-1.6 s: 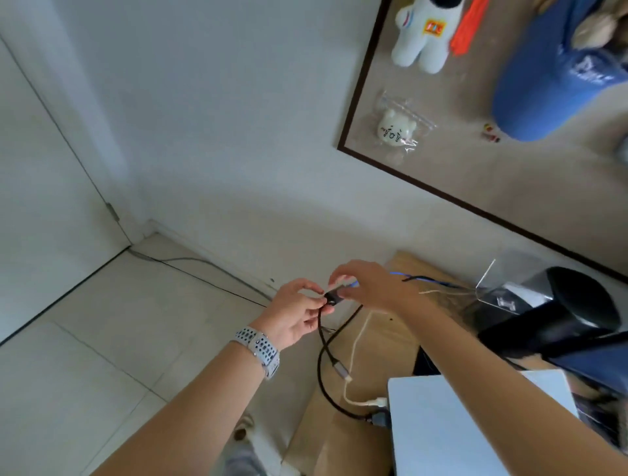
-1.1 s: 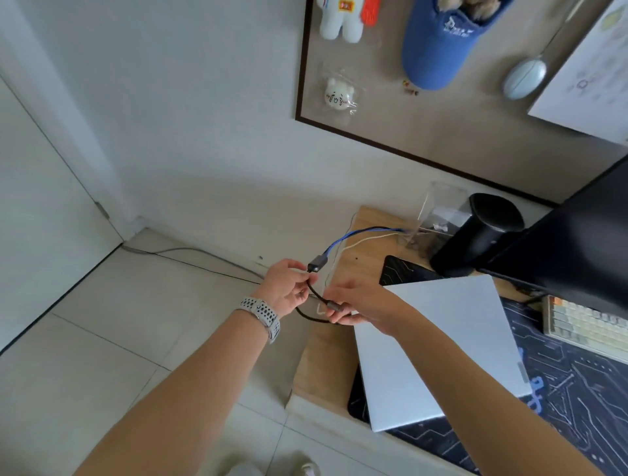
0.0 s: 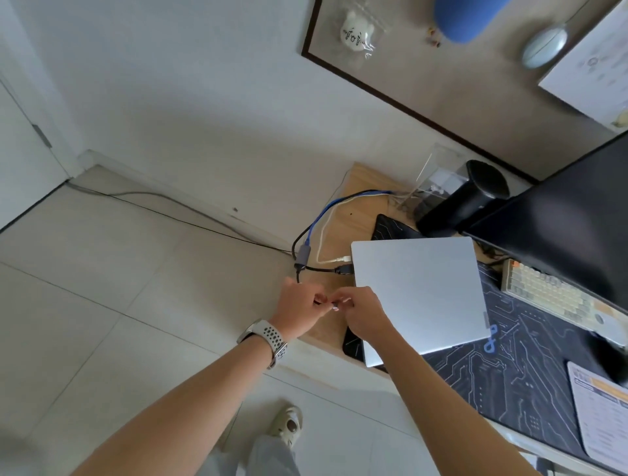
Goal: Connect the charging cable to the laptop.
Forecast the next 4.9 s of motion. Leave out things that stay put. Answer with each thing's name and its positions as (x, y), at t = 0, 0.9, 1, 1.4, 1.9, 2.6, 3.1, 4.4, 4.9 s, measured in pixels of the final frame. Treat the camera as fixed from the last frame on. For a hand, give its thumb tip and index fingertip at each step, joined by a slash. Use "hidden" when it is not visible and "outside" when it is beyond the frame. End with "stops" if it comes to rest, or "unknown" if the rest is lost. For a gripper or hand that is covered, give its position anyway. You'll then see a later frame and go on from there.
left hand: (335, 299)/(329, 305) (334, 276)/(336, 278) (335, 277)/(337, 278) (336, 275)/(336, 274) (339, 274)/(339, 275) (342, 275)/(340, 276) (339, 271)/(338, 274) (212, 154)/(199, 156) (224, 183)/(217, 187)
right hand: (338, 306)/(326, 307) (359, 265)/(356, 242) (357, 265)/(355, 242) (357, 264)/(355, 240) (357, 265)/(354, 241) (357, 265)/(352, 242) (354, 265)/(351, 242) (275, 158)/(296, 152) (270, 215)/(284, 220)

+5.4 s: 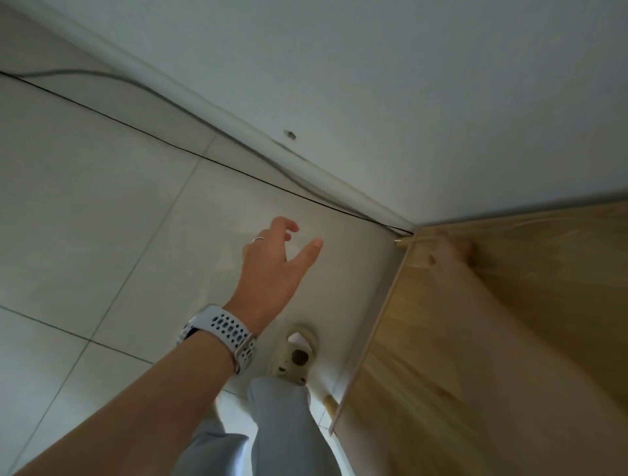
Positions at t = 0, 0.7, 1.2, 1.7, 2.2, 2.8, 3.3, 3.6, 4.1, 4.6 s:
thin white cable: (466, 234) outside hidden hidden hidden hidden hidden hidden hidden hidden
left hand: (319, 235)/(301, 227) (424, 175)/(434, 98) unknown
right hand: (430, 229)/(442, 239) outside unknown

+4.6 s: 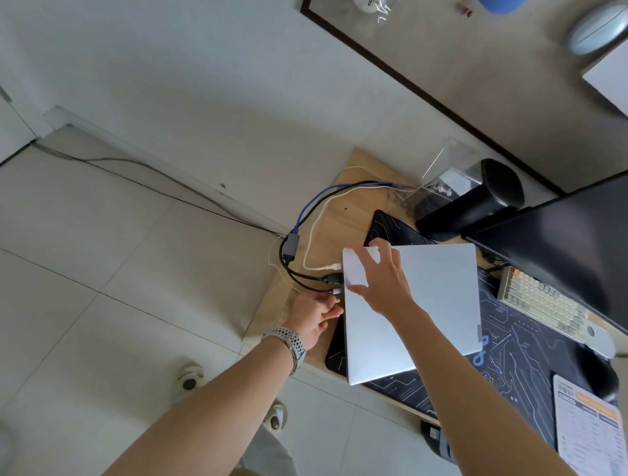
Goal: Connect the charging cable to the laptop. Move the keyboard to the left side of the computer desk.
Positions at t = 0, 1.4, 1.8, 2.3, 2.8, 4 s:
thin white cable: (275, 267) (278, 267) (284, 267) (293, 267) stops
left hand: (333, 304)/(337, 301) (333, 298)/(329, 302) (351, 302)/(332, 256) (403, 314)/(389, 265) (569, 406)/(540, 363) outside/(618, 331)
right hand: (348, 285)/(354, 247) (348, 284)/(353, 244) (358, 284)/(380, 241) (442, 335)/(473, 299) outside outside

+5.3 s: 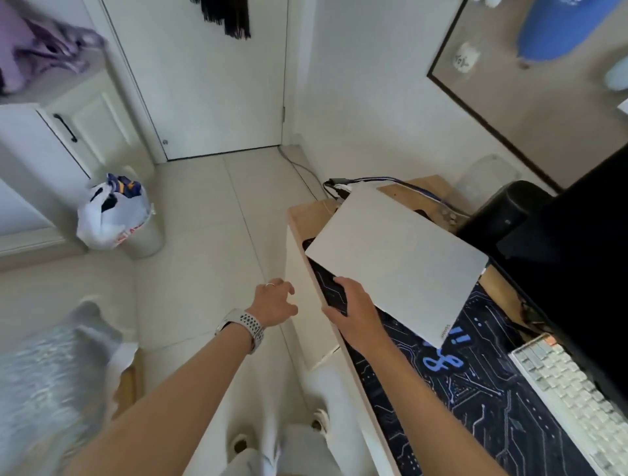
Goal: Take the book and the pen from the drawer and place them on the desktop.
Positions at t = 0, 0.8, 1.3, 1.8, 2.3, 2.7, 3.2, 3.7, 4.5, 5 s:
wooden drawer with cream front: (307, 309) (303, 300) (299, 298) (301, 289) (281, 306) (272, 308) (263, 309) (255, 315) stops
exercise book with green lettering: hidden hidden hidden (254, 239) (254, 239) (254, 239) (254, 239) (221, 265) (199, 246) (222, 272)
left hand: (296, 304)/(293, 289) (300, 317)/(312, 285) (291, 303)/(313, 282) (282, 299)/(300, 285) (247, 297)/(250, 300) (226, 302)/(224, 307) (213, 307)/(209, 311) (234, 281)/(234, 285) (203, 288)/(200, 278) (229, 295)/(233, 298)
right hand: (323, 304)/(335, 276) (296, 329)/(312, 302) (290, 321)/(316, 300) (287, 314)/(292, 308) (244, 330)/(239, 330) (220, 337)/(212, 340) (202, 343)/(193, 346) (246, 344)/(245, 341) (268, 310)/(268, 302) (287, 329)/(290, 316)

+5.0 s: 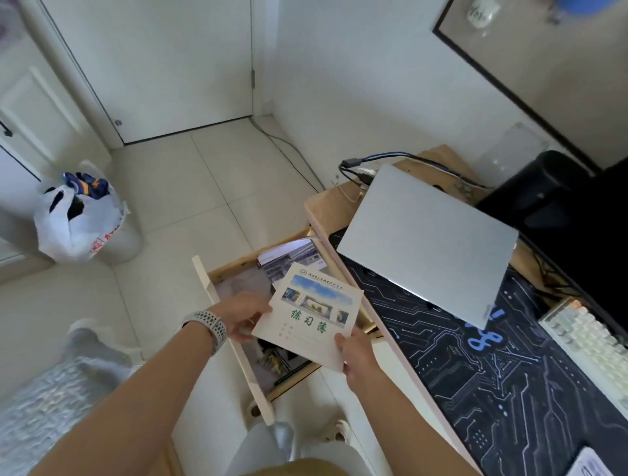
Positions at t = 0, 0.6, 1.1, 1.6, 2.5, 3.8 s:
exercise book with green lettering: (309, 315) (345, 309) (354, 291) (381, 290) outside outside
left hand: (270, 312)/(273, 313) (272, 269)/(278, 255) (296, 265)/(297, 274) (313, 277)/(319, 268) outside outside
right hand: (338, 337)/(335, 322) (366, 335)/(361, 315) (371, 325)/(368, 306) (379, 305)/(376, 290) outside outside

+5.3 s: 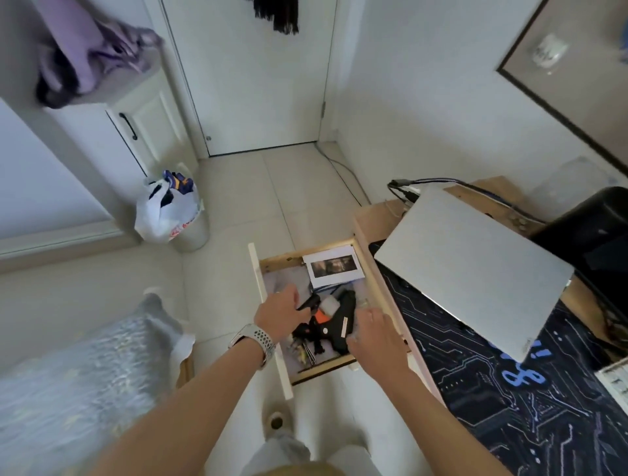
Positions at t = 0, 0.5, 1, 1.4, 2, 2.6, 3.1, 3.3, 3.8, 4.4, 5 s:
green pencil: (319, 366) (319, 366) (319, 366) (332, 363) (329, 345) (350, 249) (405, 228) (468, 261) outside outside outside
left hand: (310, 306)/(296, 303) (306, 312)/(300, 310) (319, 343)/(321, 347) (317, 354)/(321, 357) (322, 338)/(322, 343) (322, 252)/(326, 247) (369, 229)/(376, 220) (427, 253)/(434, 248) outside outside outside
right hand: (349, 335)/(357, 315) (346, 330)/(340, 324) (345, 343)/(337, 346) (342, 344)/(338, 347) (331, 335)/(329, 336) (379, 249)/(373, 242) (452, 240)/(452, 231) (523, 282)/(527, 275) outside outside outside

